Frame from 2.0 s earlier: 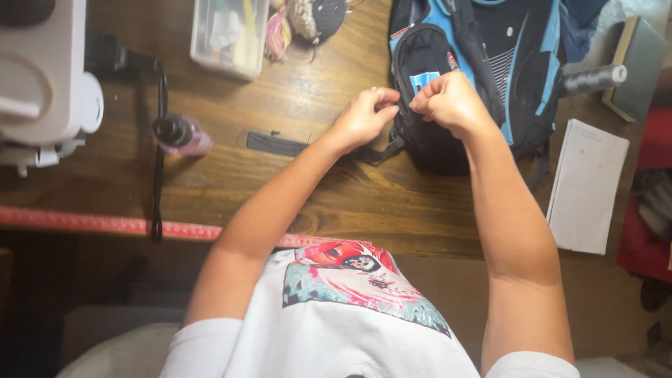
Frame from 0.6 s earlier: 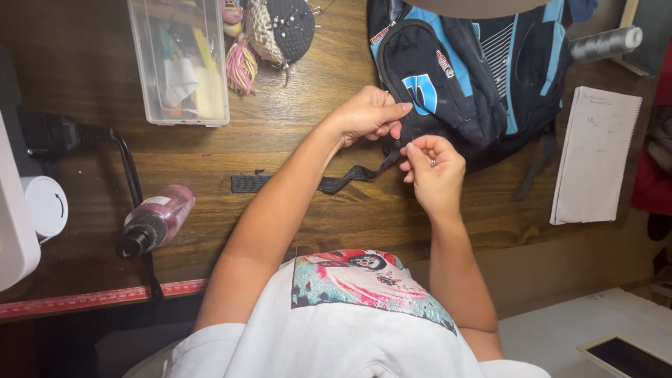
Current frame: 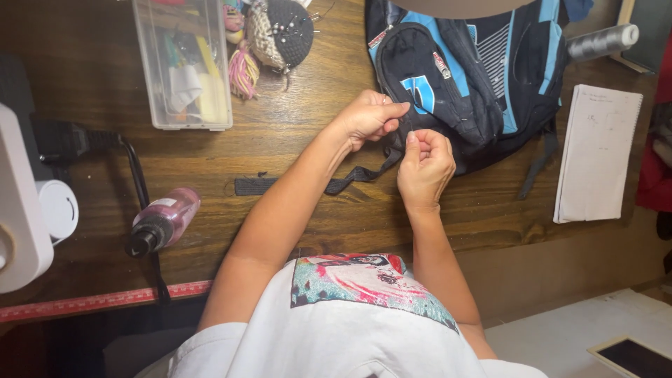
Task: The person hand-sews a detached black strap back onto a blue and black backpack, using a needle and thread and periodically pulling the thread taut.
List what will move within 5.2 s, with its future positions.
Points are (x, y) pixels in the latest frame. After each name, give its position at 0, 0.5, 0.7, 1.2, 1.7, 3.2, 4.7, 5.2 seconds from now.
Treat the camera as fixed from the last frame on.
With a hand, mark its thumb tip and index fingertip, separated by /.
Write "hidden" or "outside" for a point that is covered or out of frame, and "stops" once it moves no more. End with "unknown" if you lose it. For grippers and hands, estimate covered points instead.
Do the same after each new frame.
sewing needle with dark thread: (411, 128) (408, 129) (409, 127) (409, 126) (410, 122) (413, 114) (428, 37) (418, 26)
left hand: (410, 105)/(393, 120) (408, 106)/(390, 117) (407, 106)/(390, 117) (408, 107)/(391, 118) (408, 108)/(390, 119) (409, 105)/(389, 116) (393, 94)/(394, 111) (399, 99)/(394, 111)
right hand: (414, 136)/(415, 138) (412, 138)/(412, 139) (411, 136)/(413, 137) (412, 132)/(414, 134) (414, 125)/(431, 136) (408, 125)/(414, 122) (433, 30)/(432, 41) (415, 30)/(404, 50)

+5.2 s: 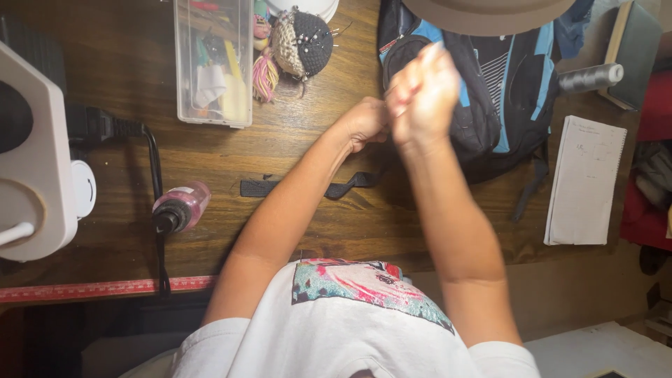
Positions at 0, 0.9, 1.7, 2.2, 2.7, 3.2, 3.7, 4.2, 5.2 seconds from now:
sewing needle with dark thread: (436, 44) (405, 129) (406, 129) (406, 128) (410, 122) (410, 125) (411, 113) (429, 83) (403, 130)
left hand: (410, 112)/(404, 123) (410, 110)/(404, 120) (408, 111)/(401, 121) (408, 110)/(401, 120) (410, 111)/(400, 121) (409, 111)/(402, 120) (407, 105)/(403, 117) (405, 106)/(404, 119) (403, 99)/(405, 120)
right hand: (433, 48)/(421, 65) (403, 136)/(403, 140) (407, 136)/(407, 140) (406, 135)/(405, 138) (411, 127)/(412, 131) (405, 136)/(412, 134) (406, 125)/(419, 112) (435, 79)/(431, 86) (414, 125)/(414, 133)

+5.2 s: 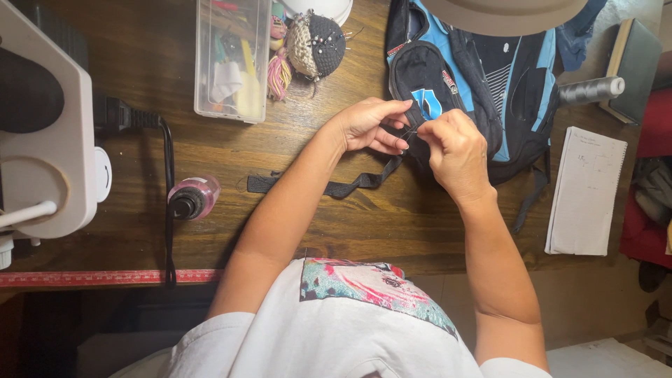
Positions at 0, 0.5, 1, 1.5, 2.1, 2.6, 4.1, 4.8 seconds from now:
blue and black backpack: (476, 89) (477, 87) (476, 87) (475, 86) (475, 87) (488, 92) (488, 92) (496, 96)
sewing needle with dark thread: (412, 132) (406, 122) (425, 114) (453, 84) (401, 122) hidden (390, 141) hidden
left hand: (411, 102)/(413, 123) (411, 95)/(412, 122) (414, 110)/(408, 124) (414, 114)/(407, 125) (413, 119)/(404, 130) (397, 130)/(394, 138) (386, 135)/(386, 129) (441, 94)/(435, 103)
right hand: (422, 128)/(422, 136) (414, 122)/(412, 122) (430, 111)/(430, 112) (464, 73)/(458, 81) (413, 114)/(402, 124) (384, 177)/(379, 174) (391, 150)/(395, 143) (555, 115)/(575, 92)

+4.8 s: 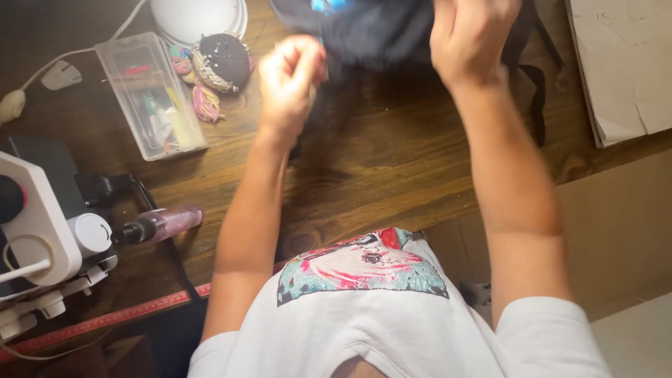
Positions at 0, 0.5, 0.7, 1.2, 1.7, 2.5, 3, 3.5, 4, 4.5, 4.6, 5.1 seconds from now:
blue and black backpack: (399, 19) (397, 21) (397, 22) (396, 23) (396, 14) (390, 2) stops
left hand: (317, 51)/(320, 61) (306, 53)/(309, 59) (305, 84)/(307, 88) (309, 83)/(315, 87) (309, 89)/(314, 94) (325, 94)/(328, 96) (330, 92)/(337, 88) (332, 87)/(337, 83) (301, 107)/(300, 100) (287, 226)/(273, 218) (242, 289)/(233, 291) (71, 361)/(58, 371)

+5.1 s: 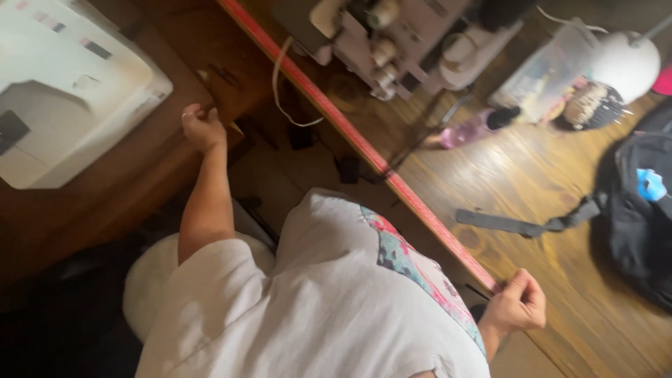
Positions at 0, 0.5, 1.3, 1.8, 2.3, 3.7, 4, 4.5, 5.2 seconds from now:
sewing needle with dark thread: hidden hidden hidden hidden hidden (566, 177) (563, 179) (564, 176) (617, 99)
blue-handled thread snips: (220, 75) (195, 91) (552, 236) (621, 182) (613, 170) (586, 253) (595, 256) hidden hidden
left hand: (210, 110)/(199, 106) (221, 119)/(182, 92) (499, 254)/(482, 248) (583, 182)/(582, 166) (589, 173)/(582, 173) (538, 152)/(551, 132) (549, 190)/(556, 169) (553, 177)/(545, 171) (568, 118)/(589, 64)
right hand: (526, 270)/(516, 275) (501, 261)/(498, 263) (515, 227)/(505, 215) (612, 186)/(581, 197) (611, 174)/(583, 190) (581, 252)/(590, 249) (583, 246)/(597, 243) (593, 198)/(609, 189) (614, 102)/(613, 101)

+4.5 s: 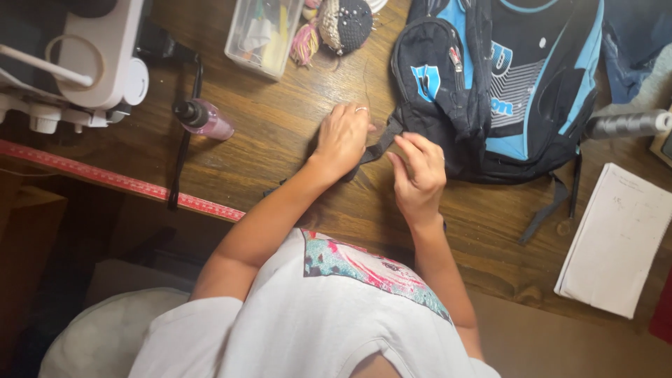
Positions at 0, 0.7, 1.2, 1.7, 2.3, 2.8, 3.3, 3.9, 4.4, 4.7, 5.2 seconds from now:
blue and black backpack: (496, 82) (496, 82) (496, 82) (496, 82) (521, 78) (505, 85) (498, 94) (507, 103) (506, 110) (512, 104) (509, 102)
sewing needle with dark thread: (373, 127) (373, 28) (348, 29) hidden hidden hidden hidden hidden hidden hidden hidden
left hand: (371, 127)/(362, 124) (357, 58)/outside (347, 55)/outside (236, 256)/(237, 256) (249, 268)/(245, 266) (234, 265)/(227, 262) (455, 111)/(437, 41) (469, 48)/(488, 76) (477, 125)/(485, 119) (482, 115)/(488, 115) (487, 108)/(492, 109)
right hand: (390, 151)/(397, 137) (382, 28)/(379, 28) (351, 28)/(355, 26) (479, 108)/(487, 92) (556, 103)/(551, 95) (511, 111)/(513, 100) (507, 138)/(511, 141) (525, 151)/(531, 160) (524, 151)/(528, 158) (533, 132)/(534, 120) (544, 121)/(535, 132)

